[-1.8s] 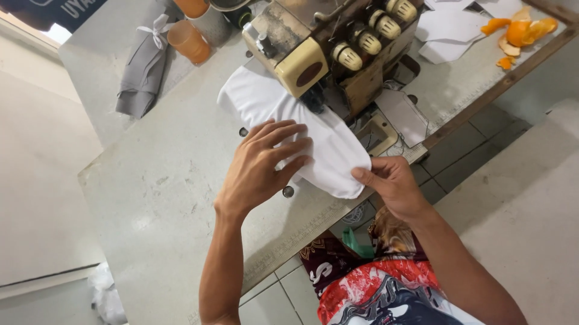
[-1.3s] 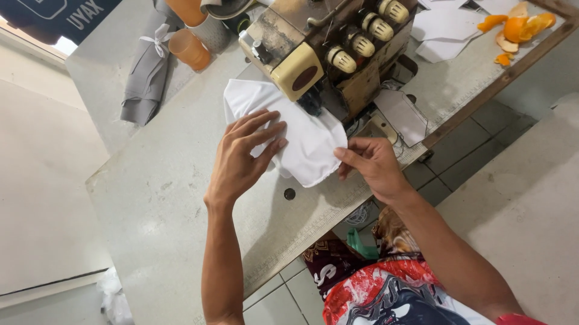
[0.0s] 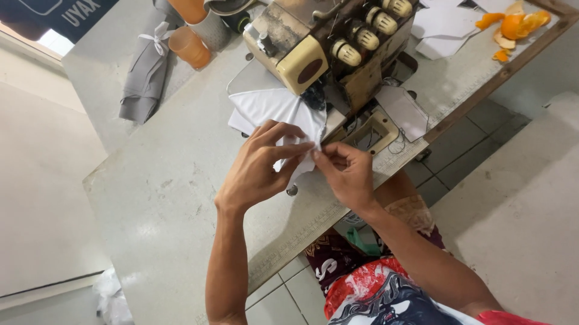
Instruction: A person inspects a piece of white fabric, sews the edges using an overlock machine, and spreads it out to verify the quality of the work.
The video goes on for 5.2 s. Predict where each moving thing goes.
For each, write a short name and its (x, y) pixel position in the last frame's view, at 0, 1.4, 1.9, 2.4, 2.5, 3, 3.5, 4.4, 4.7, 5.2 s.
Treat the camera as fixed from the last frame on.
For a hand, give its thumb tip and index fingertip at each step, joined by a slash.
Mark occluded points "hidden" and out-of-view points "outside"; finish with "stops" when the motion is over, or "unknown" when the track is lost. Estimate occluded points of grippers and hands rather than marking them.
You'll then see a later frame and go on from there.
white fabric piece: (285, 122) (318, 145) (318, 142) (311, 141) (308, 140) (311, 138) (311, 139) (314, 134) (319, 133) (307, 128)
left hand: (303, 156)/(316, 150) (317, 161)/(328, 142) (308, 162)/(317, 144) (297, 153)/(305, 137) (293, 150)/(300, 136) (308, 140)/(300, 113) (320, 145)/(300, 110) (317, 133)/(286, 107) (321, 140)/(284, 106) (311, 136)/(272, 105)
right hand: (310, 152)/(313, 158) (362, 134)/(356, 144) (350, 141)/(349, 140) (339, 148)/(340, 149) (337, 149)/(336, 149) (340, 146)/(339, 149) (346, 148)/(346, 152) (354, 130)/(351, 134) (355, 133)/(358, 128) (348, 138)/(357, 120)

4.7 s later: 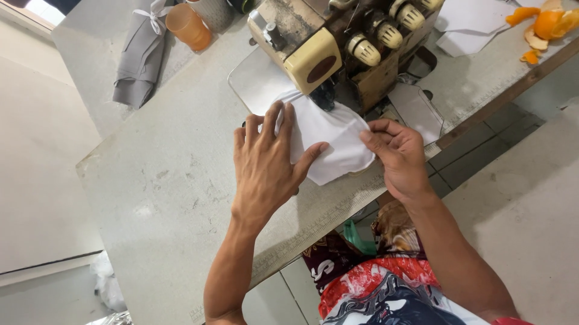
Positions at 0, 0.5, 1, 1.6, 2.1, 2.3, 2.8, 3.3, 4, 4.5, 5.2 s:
white fabric piece: (323, 135) (311, 130) (305, 131) (301, 165) (318, 166) (318, 162) (322, 154) (326, 151) (315, 141) (301, 126) (301, 110)
left hand: (325, 146)/(287, 106) (315, 141)/(274, 104) (279, 156)/(259, 114) (246, 137)/(237, 118) (311, 168)/(318, 150) (312, 168)/(316, 147) (308, 163)/(306, 137) (306, 157)/(298, 134) (286, 133)/(275, 111) (260, 107)/(253, 89) (304, 145)/(309, 139)
right hand: (362, 136)/(365, 130) (355, 142)/(365, 123) (313, 170)/(314, 164) (327, 191)/(324, 190) (341, 198)/(336, 198) (343, 192)/(340, 198) (358, 163)/(356, 171) (366, 140)/(362, 145) (356, 145)/(356, 144) (351, 144)/(351, 143) (303, 213)/(298, 175)

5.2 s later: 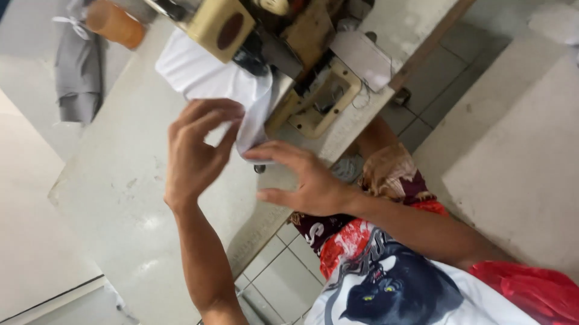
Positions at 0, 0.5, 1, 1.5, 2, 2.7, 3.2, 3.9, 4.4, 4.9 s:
white fabric piece: (226, 88) (242, 98) (245, 106) (249, 103) (244, 99) (231, 101) (229, 100) (246, 108) (255, 109) (248, 101)
left hand: (243, 125)/(244, 118) (251, 133)/(253, 118) (252, 135)/(249, 116) (258, 138)/(257, 113) (249, 127)/(245, 102) (230, 128)/(219, 107) (255, 131)/(259, 113) (263, 145)/(267, 122) (268, 143)/(268, 117) (250, 127)/(249, 106)
right hand: (257, 194)/(243, 156) (272, 154)/(274, 158) (256, 179)/(254, 192) (293, 165)/(288, 172) (287, 144)/(283, 146) (283, 111)/(284, 128) (273, 136)/(270, 143) (287, 141)/(289, 149) (296, 114)/(298, 125) (288, 110)/(290, 115)

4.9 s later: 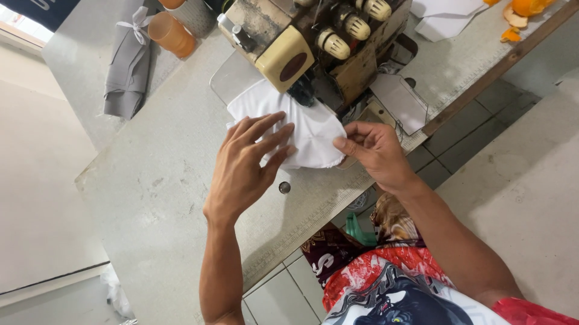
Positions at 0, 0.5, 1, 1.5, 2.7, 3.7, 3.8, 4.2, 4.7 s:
white fabric piece: (294, 125) (281, 121) (274, 118) (272, 117) (277, 119) (315, 150) (317, 149) (317, 143) (310, 141)
left hand: (293, 149)/(294, 130) (280, 142)/(275, 121) (267, 151)/(292, 143) (276, 152)/(304, 148) (302, 154)/(320, 135) (314, 165)/(314, 143) (313, 163)/(313, 141) (314, 146)/(303, 127) (301, 121)/(288, 98)
right hand: (330, 139)/(329, 143) (319, 120)/(324, 137) (294, 152)/(305, 158) (301, 156)/(304, 167) (326, 122)/(327, 133) (344, 154)/(342, 160) (344, 154)/(340, 157) (343, 147)/(338, 149) (341, 159)/(340, 162)

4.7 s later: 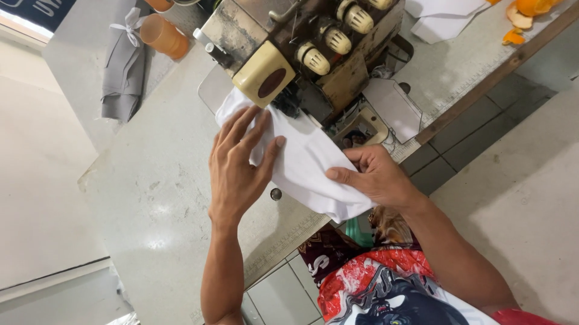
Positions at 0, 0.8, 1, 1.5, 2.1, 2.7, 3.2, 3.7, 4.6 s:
white fabric piece: (294, 155) (278, 141) (276, 139) (273, 132) (252, 120) (245, 116) (229, 110) (226, 119) (341, 177)
left hand: (282, 138)/(270, 113) (242, 99)/(235, 73) (236, 94)/(229, 68) (216, 72)/(219, 55) (309, 177)/(301, 155) (311, 184)/(292, 151) (295, 162)/(271, 128) (264, 151)/(217, 125) (308, 226)/(297, 214)
right hand: (327, 173)/(326, 175) (319, 168)/(324, 172) (319, 165)/(323, 167) (319, 158)/(322, 156) (313, 145)/(317, 150) (310, 126)/(324, 149) (360, 123)/(366, 151) (364, 149)/(376, 175) (348, 119)/(340, 122)

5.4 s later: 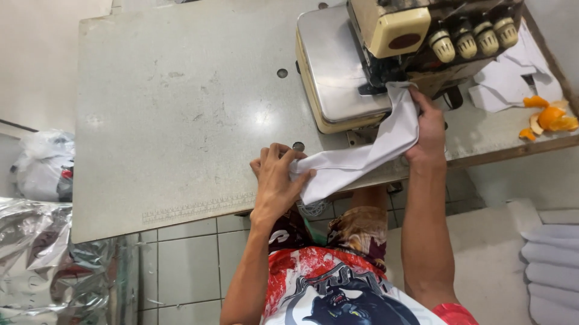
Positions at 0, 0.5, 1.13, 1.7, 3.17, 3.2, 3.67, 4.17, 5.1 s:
white fabric piece: (371, 153) (366, 154) (258, 130) (240, 120) (231, 162) (231, 162) (238, 156) (237, 153) (242, 152)
left hand: (313, 174)/(304, 162) (289, 159)/(296, 166) (132, 92)/(133, 111) (164, 184)/(163, 183) (192, 186)/(160, 146) (196, 185)/(162, 143) (226, 174)/(199, 127) (207, 181)/(181, 132) unknown
right hand: (413, 91)/(405, 92) (424, 94)/(414, 100) (347, 89)/(349, 86) (343, 166)/(323, 160) (270, 177)/(270, 131) (265, 176)/(264, 126) (253, 182)/(244, 126) (266, 183)/(254, 124) (389, 160)/(381, 170)

